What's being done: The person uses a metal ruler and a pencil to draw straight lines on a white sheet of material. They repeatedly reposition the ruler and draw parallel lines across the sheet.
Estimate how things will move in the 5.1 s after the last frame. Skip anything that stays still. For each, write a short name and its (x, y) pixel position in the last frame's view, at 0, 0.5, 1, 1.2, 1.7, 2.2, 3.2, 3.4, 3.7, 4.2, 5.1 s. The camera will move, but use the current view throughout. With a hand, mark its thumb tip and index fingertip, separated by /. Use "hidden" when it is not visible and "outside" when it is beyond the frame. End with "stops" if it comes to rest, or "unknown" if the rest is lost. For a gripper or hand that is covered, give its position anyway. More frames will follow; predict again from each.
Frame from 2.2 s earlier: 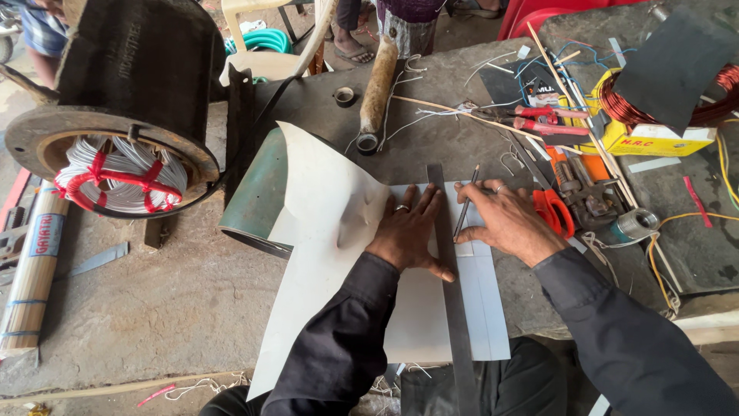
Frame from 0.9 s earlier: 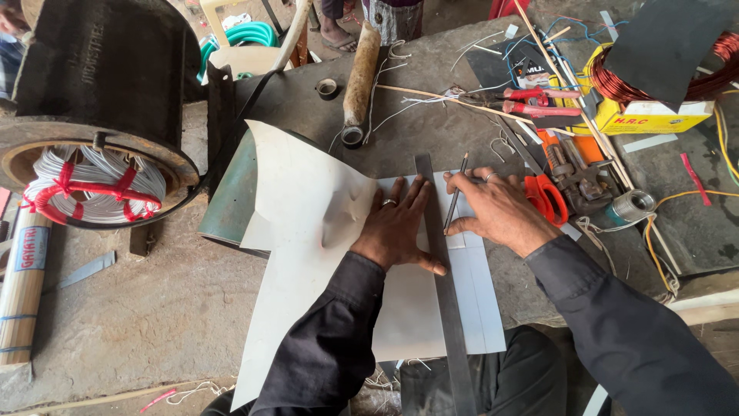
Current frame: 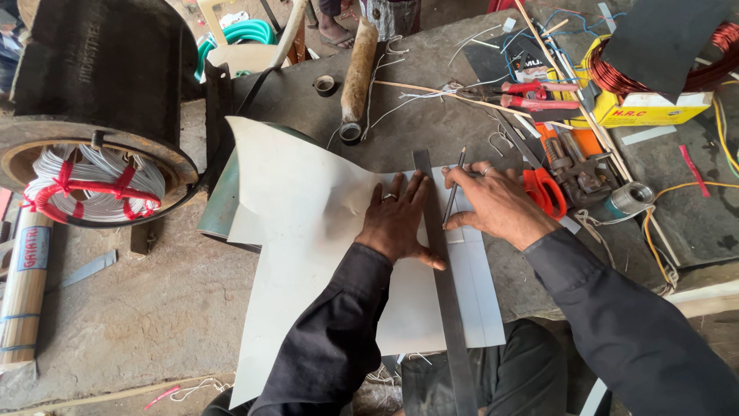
dark pencil: (454, 188) (454, 191) (464, 203) (464, 230) (462, 242) (464, 240) (515, 186) (500, 217) (459, 239) (468, 281) (485, 361)
small white template strip: (450, 207) (452, 210) (448, 205) (448, 205) (448, 205) (452, 203) (488, 193) (488, 193) (436, 214) (432, 201) (432, 201)
right hand: (448, 231)/(451, 186) (449, 229)/(452, 184) (456, 217)/(463, 165) (451, 255)/(454, 209) (460, 256)/(455, 233) (462, 253)/(457, 226) (491, 172)/(485, 156) (495, 232)/(488, 197) (460, 262)/(449, 236) (490, 344)/(513, 335) (472, 351)/(480, 365)

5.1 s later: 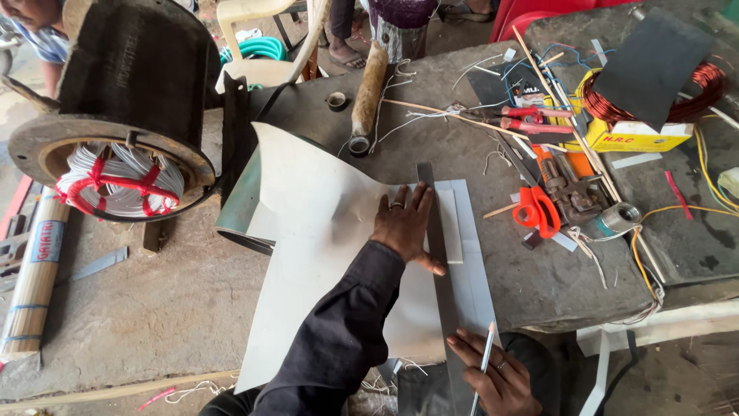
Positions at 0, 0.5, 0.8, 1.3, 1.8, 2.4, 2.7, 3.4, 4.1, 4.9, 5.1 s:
long metal ruler: (445, 290) (443, 266) (441, 266) (441, 270) (438, 258) (436, 251) stops
dark pencil: (483, 370) (476, 337) (511, 337) (506, 269) (454, 185) (451, 181) (451, 183) (446, 183) (451, 184) (459, 207) (455, 239)
large white sheet: (351, 262) (355, 231) (358, 228) (358, 231) (352, 220) stops
small white template strip: (450, 225) (450, 225) (450, 225) (450, 225) (434, 149) (435, 139) (436, 147) (433, 163) (437, 182) (439, 193) (439, 195)
left hand: (435, 280)/(425, 187) (432, 253)/(425, 167) (432, 254)/(426, 167) (431, 255)/(426, 169) (430, 254)/(423, 166) (430, 252)/(424, 164) (430, 256)/(423, 166) (429, 256)/(422, 167) (427, 257)/(426, 172) (426, 256)/(434, 177) (425, 254)/(433, 178)
right hand: (470, 359)/(477, 374) (466, 330)/(473, 347) (481, 339)/(498, 348) (473, 289)/(485, 266) (441, 205)/(443, 173) (453, 201)/(442, 158) (454, 202)/(443, 158) (450, 202)/(436, 157) (444, 205)/(440, 171) (446, 235)/(452, 187) (449, 256)/(451, 237)

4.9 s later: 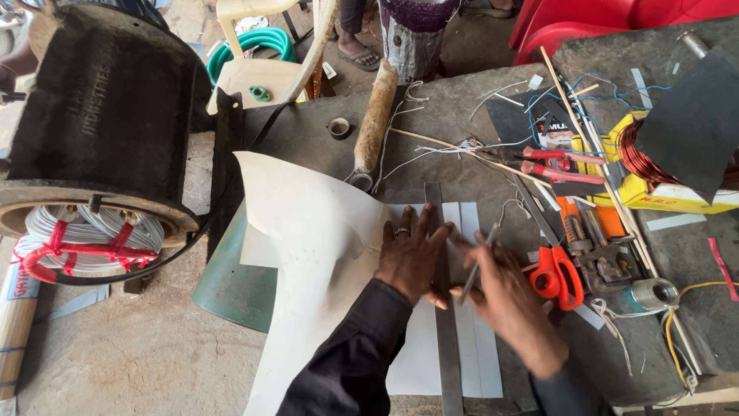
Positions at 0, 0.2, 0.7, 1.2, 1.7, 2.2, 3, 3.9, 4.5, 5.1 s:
dark pencil: (478, 263) (473, 303) (468, 323) (465, 329) (464, 329) (465, 328) (557, 265) (491, 278) stops
left hand: (438, 314)/(450, 223) (437, 312)/(449, 224) (438, 312)/(448, 224) (438, 312)/(449, 223) (437, 314)/(449, 224) (438, 313)/(450, 223) (438, 314)/(449, 224) (441, 313)/(449, 225) (442, 319)/(433, 211) (443, 318)/(435, 211)
right hand: (461, 290)/(470, 239) (465, 319)/(468, 300) (443, 333)/(462, 314) (440, 333)/(461, 318) (440, 333)/(461, 319) (441, 335)/(461, 321) (533, 265)/(532, 245) (459, 287)/(455, 209) (458, 289)/(456, 211) unknown

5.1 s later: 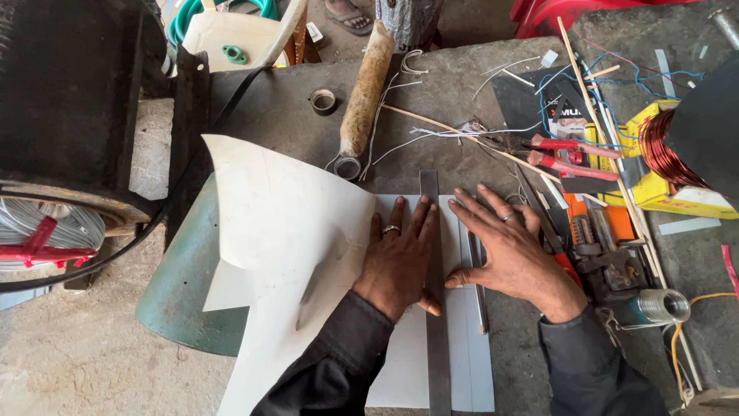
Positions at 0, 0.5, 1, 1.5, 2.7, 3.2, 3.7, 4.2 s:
left hand: (431, 323)/(430, 205) (430, 319)/(449, 213) stops

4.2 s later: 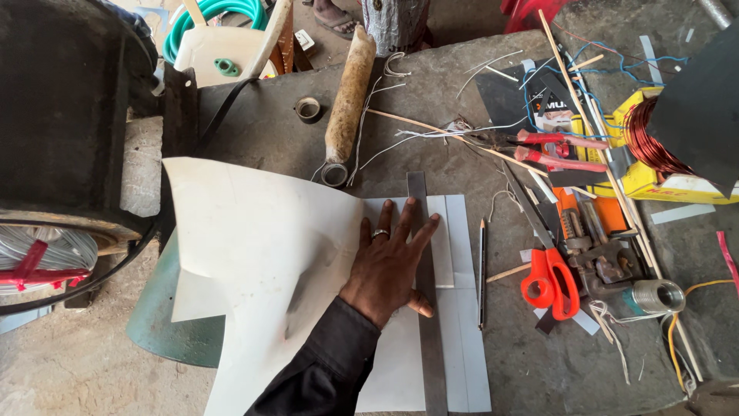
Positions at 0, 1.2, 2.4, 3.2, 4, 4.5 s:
long metal ruler: hidden (432, 330) (432, 332) (433, 332) (434, 345) (433, 342)
small white template strip: (441, 242) (445, 241) (444, 240) (444, 240) (453, 328) (454, 345)
right hand: (506, 401)/(497, 386) (440, 279)/(442, 208) (440, 289)/(439, 205) (439, 295)/(438, 210) (445, 388)/(445, 299) (447, 408)/(446, 316)

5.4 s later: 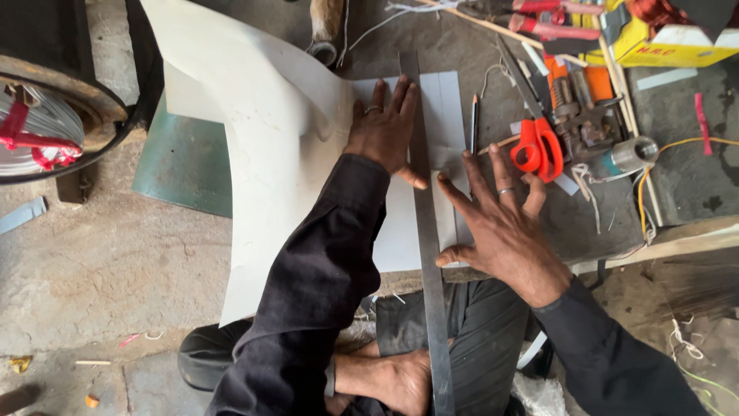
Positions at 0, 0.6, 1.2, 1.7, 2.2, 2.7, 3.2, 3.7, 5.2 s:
small white template strip: (446, 217) (444, 217) (467, 175) (467, 176) (467, 176) (467, 176) (445, 205) (445, 211) (444, 218)
right hand: (439, 268)/(439, 183) (442, 267)/(440, 178) (486, 223)/(518, 172) (443, 290)/(442, 290) (441, 294)/(441, 290) (443, 295)/(443, 292) (433, 283)/(448, 244) (449, 259)/(456, 189) (436, 270)/(435, 191)

